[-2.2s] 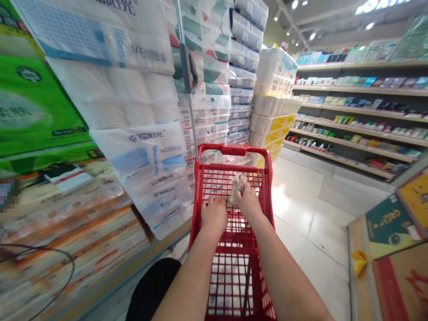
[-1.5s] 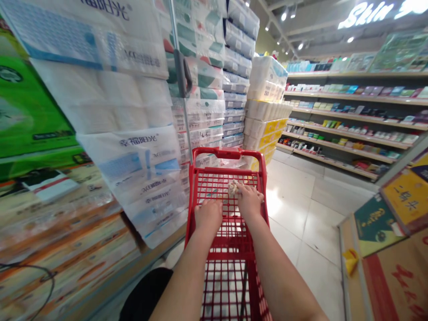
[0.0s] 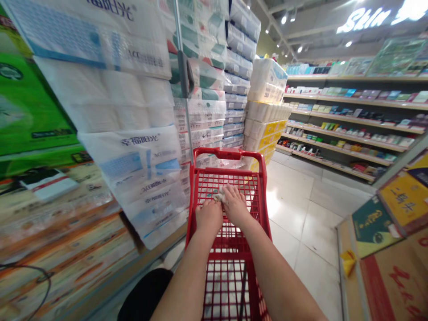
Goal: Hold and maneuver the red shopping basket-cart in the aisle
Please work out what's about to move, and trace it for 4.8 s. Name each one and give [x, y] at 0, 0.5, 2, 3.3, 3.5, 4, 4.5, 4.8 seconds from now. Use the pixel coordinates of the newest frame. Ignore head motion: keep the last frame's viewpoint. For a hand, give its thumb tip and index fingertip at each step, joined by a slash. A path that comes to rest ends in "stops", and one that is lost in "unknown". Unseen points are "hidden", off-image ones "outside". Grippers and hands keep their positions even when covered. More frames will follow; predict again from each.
crumpled white cleaning cloth: [221, 194] [244, 186] [238, 192] [229, 216] [239, 208] [235, 210] [231, 214] [229, 215]
left hand: [221, 206]/[221, 208] [222, 205]/[222, 207] [222, 207]/[224, 205] [221, 199]/[221, 196] stops
right hand: [226, 203]/[222, 188] [242, 193]/[245, 182] [240, 197]/[234, 188] [233, 224]/[223, 219] [239, 217]/[230, 212] [241, 215]/[234, 198] [231, 223]/[224, 211] [231, 222]/[223, 211]

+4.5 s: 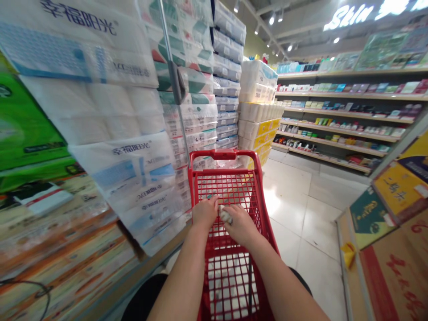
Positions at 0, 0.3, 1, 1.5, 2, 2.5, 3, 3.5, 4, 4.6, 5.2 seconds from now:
crumpled white cleaning cloth: [226, 215] [224, 216] [226, 216] [222, 211] [213, 231] [236, 207] [229, 216] [242, 205] [236, 210] [231, 214] [249, 214]
left hand: [217, 202]/[217, 198] [217, 204]/[218, 200] [206, 212]/[210, 203] stops
right hand: [226, 224]/[220, 212] [226, 223]/[218, 213] [226, 222]/[220, 207] [225, 221]/[220, 204] [219, 233]/[210, 223] [233, 218]/[227, 208] [233, 218]/[227, 207] [241, 213]/[237, 202] [239, 214]/[235, 203] [235, 217]/[230, 205] [247, 218]/[246, 214]

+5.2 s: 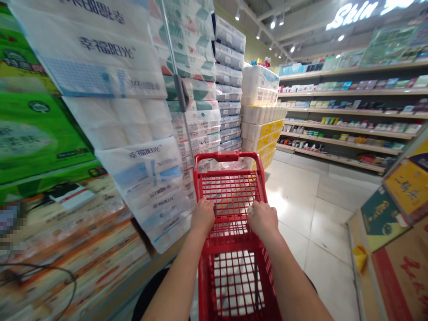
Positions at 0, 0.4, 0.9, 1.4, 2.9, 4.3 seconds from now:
crumpled white cleaning cloth: [251, 211] [244, 206] [238, 205] [241, 199] [240, 192] [235, 196]
left hand: [211, 208]/[215, 202] [211, 207]/[215, 202] [215, 202]/[214, 202] stops
right hand: [249, 214]/[248, 211] [244, 211]/[241, 204] [241, 207]/[237, 196] [241, 204]/[238, 193] [238, 198]/[235, 187] [235, 202]/[231, 194]

